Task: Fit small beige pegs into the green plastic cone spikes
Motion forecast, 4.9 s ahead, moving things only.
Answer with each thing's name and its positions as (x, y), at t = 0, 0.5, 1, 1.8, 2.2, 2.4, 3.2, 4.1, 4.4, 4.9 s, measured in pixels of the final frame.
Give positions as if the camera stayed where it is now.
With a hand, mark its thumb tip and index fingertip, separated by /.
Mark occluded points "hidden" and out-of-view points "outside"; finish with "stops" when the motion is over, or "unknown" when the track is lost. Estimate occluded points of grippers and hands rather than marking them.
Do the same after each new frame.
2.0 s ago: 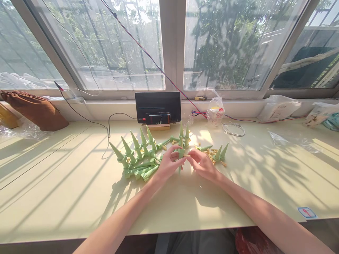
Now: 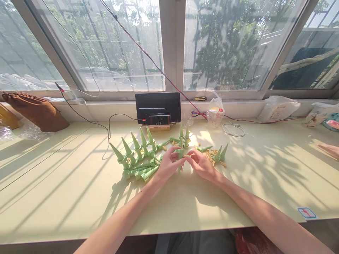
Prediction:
right hand: (187, 157)/(188, 160) (188, 156)/(190, 163) (190, 155)/(193, 164) (188, 157)/(189, 161) (189, 157)/(191, 162) (189, 157)/(192, 162) (188, 156)/(190, 162) (190, 155)/(194, 164) (190, 154)/(195, 165) (188, 157)/(191, 164)

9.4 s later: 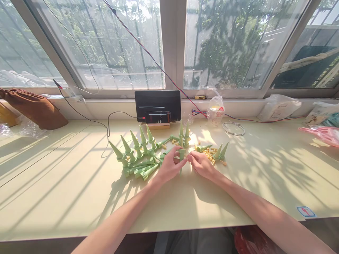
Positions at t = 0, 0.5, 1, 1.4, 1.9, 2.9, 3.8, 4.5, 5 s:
small beige peg: (188, 156) (187, 157) (188, 157) (186, 155) (187, 156) (188, 156) (188, 156) (187, 155) (183, 150)

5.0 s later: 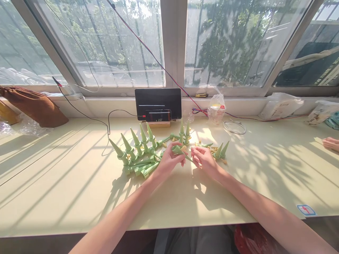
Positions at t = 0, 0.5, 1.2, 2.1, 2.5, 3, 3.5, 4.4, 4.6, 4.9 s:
green plastic cone spike: (181, 153) (183, 155) (185, 158) (186, 156) (186, 157) (186, 153) (190, 151) (192, 152) (194, 150) (194, 147)
left hand: (187, 155)/(183, 146) (187, 157)/(184, 148) (192, 158)/(186, 151) (187, 156)/(186, 151) (182, 153)/(183, 151) (188, 161)/(191, 161) (189, 169)/(195, 170) stops
right hand: (192, 148)/(194, 157) (188, 155)/(192, 163) (190, 153)/(191, 156) (192, 152)/(197, 160) (192, 152)/(198, 160) (191, 155)/(192, 160) (189, 153)/(189, 150) (193, 147)/(194, 150) (196, 143)/(195, 145) (196, 138)/(196, 141)

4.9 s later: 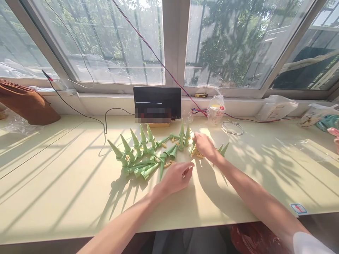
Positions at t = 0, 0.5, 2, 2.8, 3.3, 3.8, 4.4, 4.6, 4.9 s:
green plastic cone spike: hidden hidden hidden hidden hidden (199, 151) (190, 159) stops
left hand: (189, 170)/(194, 171) (190, 170)/(195, 171) (188, 170)/(195, 170) (188, 168)/(193, 168) (188, 168)/(194, 169) (188, 166)/(193, 167) (183, 153)/(186, 171) (186, 154)/(185, 170) (189, 155)/(189, 168)
right hand: (195, 138)/(195, 142) (195, 136)/(194, 141) (189, 158)/(194, 164) (200, 152)/(197, 145) (199, 153)/(196, 147) (196, 152)/(194, 148) (191, 159)/(188, 155) (188, 162)/(185, 156) (188, 163)/(185, 153)

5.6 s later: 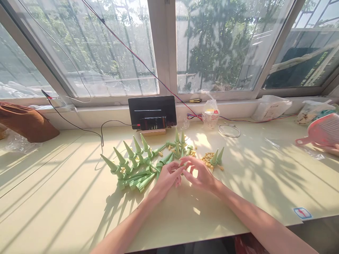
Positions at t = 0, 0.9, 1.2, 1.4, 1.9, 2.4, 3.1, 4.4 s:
green plastic cone spike: (182, 167) (182, 166) (182, 165) (181, 164) (168, 146) (165, 146) (168, 148) (176, 156)
small beige peg: hidden hidden hidden hidden (171, 172) (169, 173) (178, 170) (183, 163)
left hand: (186, 167)/(185, 170) (182, 162)/(185, 168) (182, 163)/(184, 169) (181, 162)/(182, 166) (169, 153)/(170, 158) (167, 152)/(167, 158) (171, 155)/(171, 158) (180, 163)/(180, 165)
right hand: (185, 172)/(179, 162) (182, 171)/(180, 159) (181, 171)/(180, 160) (182, 171)/(179, 159) (182, 171)/(177, 169) (177, 178)/(168, 174) (180, 170)/(178, 171) (182, 162)/(184, 165)

